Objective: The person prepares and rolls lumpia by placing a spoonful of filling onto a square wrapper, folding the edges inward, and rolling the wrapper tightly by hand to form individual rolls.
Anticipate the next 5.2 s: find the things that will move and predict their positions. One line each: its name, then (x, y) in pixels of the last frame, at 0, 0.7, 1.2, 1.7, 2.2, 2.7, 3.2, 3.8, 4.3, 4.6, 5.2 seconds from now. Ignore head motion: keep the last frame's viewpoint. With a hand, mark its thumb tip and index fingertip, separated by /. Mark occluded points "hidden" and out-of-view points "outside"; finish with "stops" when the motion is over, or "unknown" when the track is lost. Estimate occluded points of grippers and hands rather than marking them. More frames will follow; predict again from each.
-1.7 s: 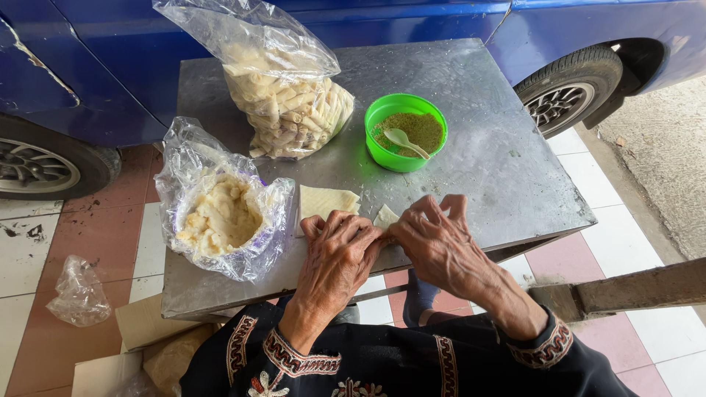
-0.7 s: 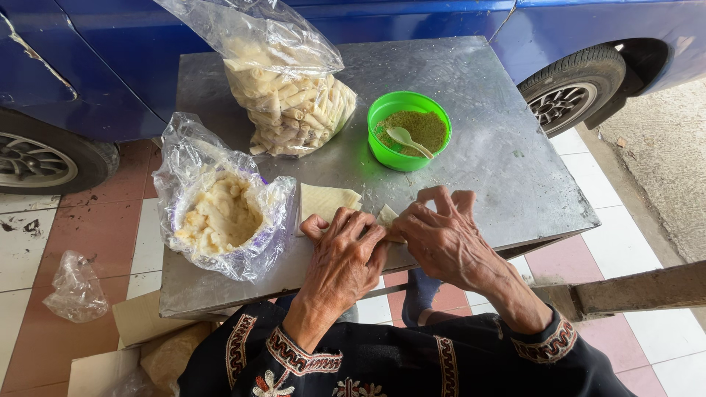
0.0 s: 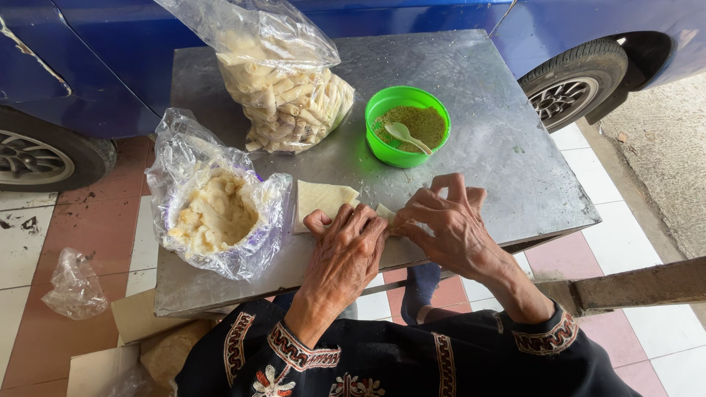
pale lumpia wrapper roll: (387, 219) (388, 219) (385, 220) (387, 223) (389, 222) (389, 220) (386, 216) (378, 209) (374, 209) (376, 220) (373, 140)
left hand: (383, 237)/(383, 229) (383, 237)/(380, 234) (382, 234)/(380, 227) (385, 235)/(384, 221) (384, 232)/(383, 218) (382, 232)/(380, 222) (375, 230)/(377, 219) (373, 232)/(368, 205) (378, 232)/(364, 187) (376, 222)/(370, 211) (358, 225)/(335, 188)
right hand: (399, 233)/(398, 221) (400, 237)/(396, 226) (401, 231)/(399, 219) (396, 233)/(395, 220) (398, 228)/(391, 219) (400, 226)/(393, 213) (392, 221)/(388, 207) (389, 215)/(383, 198) (385, 224)/(383, 206) (390, 230)/(385, 214) (383, 162)/(392, 148)

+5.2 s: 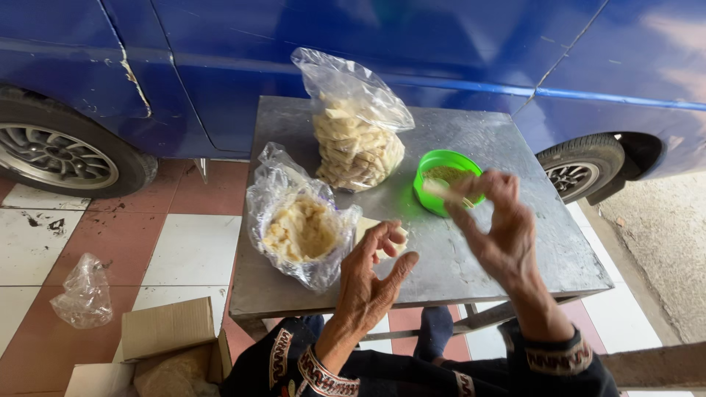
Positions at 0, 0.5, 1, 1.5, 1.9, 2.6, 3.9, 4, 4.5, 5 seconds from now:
pale lumpia wrapper roll: (440, 190) (376, 90) hidden hidden hidden hidden hidden hidden hidden hidden
pale lumpia wrapper: hidden hidden hidden (372, 235) (377, 237) (381, 241) (436, 277) (437, 277) (438, 279) hidden
left hand: (418, 258)/(399, 225) (377, 242)/(382, 225) (345, 262)/(379, 229) (348, 269)/(378, 229) (360, 274)/(378, 226) (385, 280)/(381, 228) (429, 293)/(428, 262) (424, 298)/(424, 272) (420, 294)/(421, 275) (420, 282)/(424, 252)
right hand: (447, 209)/(454, 199) (391, 79)/(391, 71) (387, 226)/(390, 219) (384, 252)/(383, 237) (385, 248)/(381, 241) (386, 239)/(386, 235) (444, 303)/(442, 289) (446, 309)/(443, 291) (455, 315)/(450, 290) (377, 287)/(360, 252)

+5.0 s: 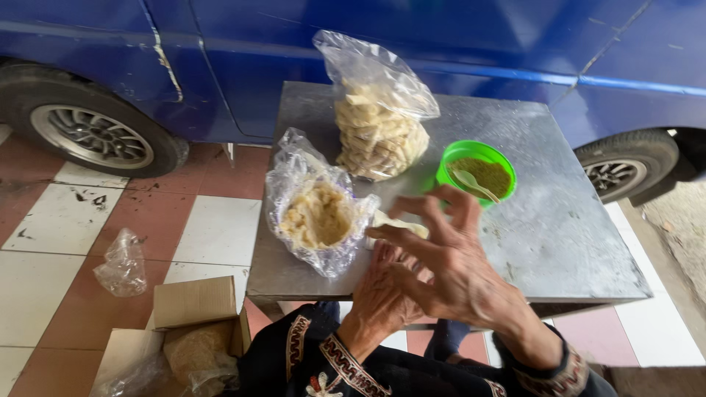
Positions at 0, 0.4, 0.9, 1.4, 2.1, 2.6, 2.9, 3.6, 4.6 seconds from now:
left hand: (439, 273)/(445, 243) (431, 274)/(423, 274) (428, 272)/(417, 272) (436, 274)/(431, 259) (431, 282)/(428, 271) (433, 283)/(432, 271) (432, 282)/(429, 272) (427, 281)/(425, 273) (430, 277)/(429, 268)
right hand: (395, 276)/(379, 239) (351, 249)/(330, 237) (351, 251)/(345, 225) (353, 252)/(351, 225) (462, 272)/(435, 245) (467, 268)/(444, 245) (462, 266)/(435, 248) (436, 252)/(414, 231) (488, 200)/(498, 193)

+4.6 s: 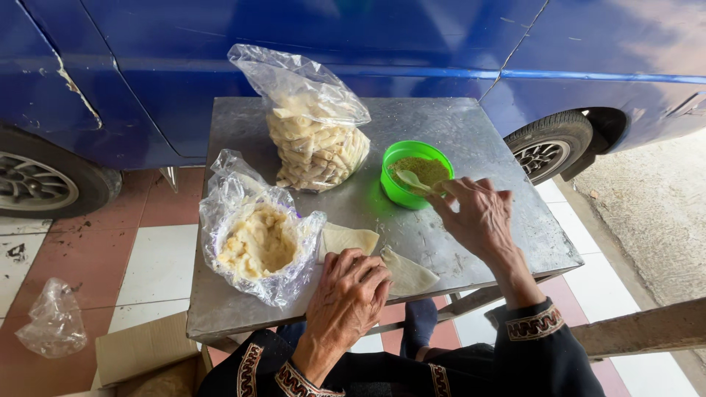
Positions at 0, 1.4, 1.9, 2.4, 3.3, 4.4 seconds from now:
small cream plastic spoon: (418, 183) (427, 187) (441, 178) (431, 256) (437, 264) (432, 172)
left hand: (385, 283)/(384, 274) (389, 291)/(387, 265) (388, 301)/(387, 282) (384, 300)/(378, 283) (381, 293)/(378, 285) (384, 299)/(385, 285)
right hand: (432, 199)/(441, 191) (462, 178)/(454, 178) (481, 175)/(472, 176) (480, 247)/(466, 250) (479, 260)/(471, 256) (464, 168)/(458, 164)

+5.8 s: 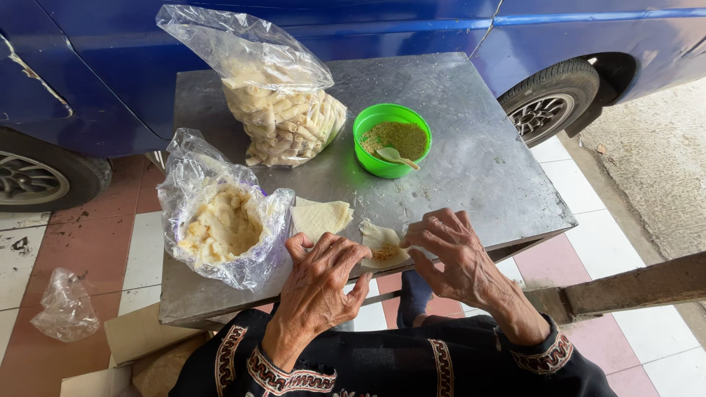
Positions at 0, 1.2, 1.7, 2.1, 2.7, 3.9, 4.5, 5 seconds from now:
left hand: (368, 276)/(365, 255) (363, 267)/(375, 250) (372, 267)/(379, 254) (380, 274)/(377, 260) (377, 265)/(376, 255) (385, 272)/(376, 254) (374, 251)/(373, 241) (373, 256)/(373, 243)
right hand: (417, 255)/(407, 245) (401, 258)/(397, 246) (397, 258)/(394, 247) (397, 261)/(391, 249) (395, 274)/(388, 259) (394, 261)/(390, 251) (391, 247)/(390, 237) (392, 253)/(383, 244)

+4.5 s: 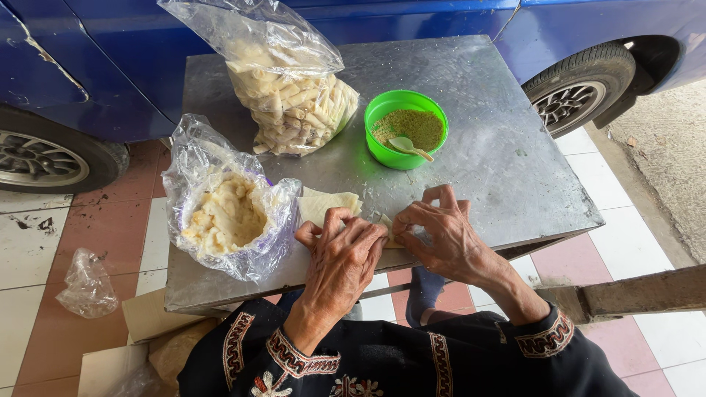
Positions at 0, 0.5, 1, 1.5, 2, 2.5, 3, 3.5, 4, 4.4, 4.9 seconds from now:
pale lumpia wrapper: (388, 232) (386, 230) (388, 228) (392, 229) (391, 229) (392, 230) (390, 229) (390, 225) (380, 219) (373, 214) outside
left hand: (382, 243)/(382, 233) (381, 249)/(381, 235) (380, 247)/(386, 234) (374, 246)/(387, 227) (380, 245)/(384, 231) (380, 240)/(385, 220) (381, 240)/(384, 223) (380, 241)/(380, 230) (371, 239)/(369, 214) (369, 236)/(365, 204) (362, 245)/(353, 215)
right hand: (400, 239)/(400, 228) (401, 245)/(392, 236) (403, 243)/(397, 230) (401, 239)/(400, 231) (405, 240)/(403, 233) (404, 231)/(395, 223) (399, 237)/(393, 224) (402, 233)/(390, 218) (405, 235)/(383, 216) (383, 224)/(380, 211) outside

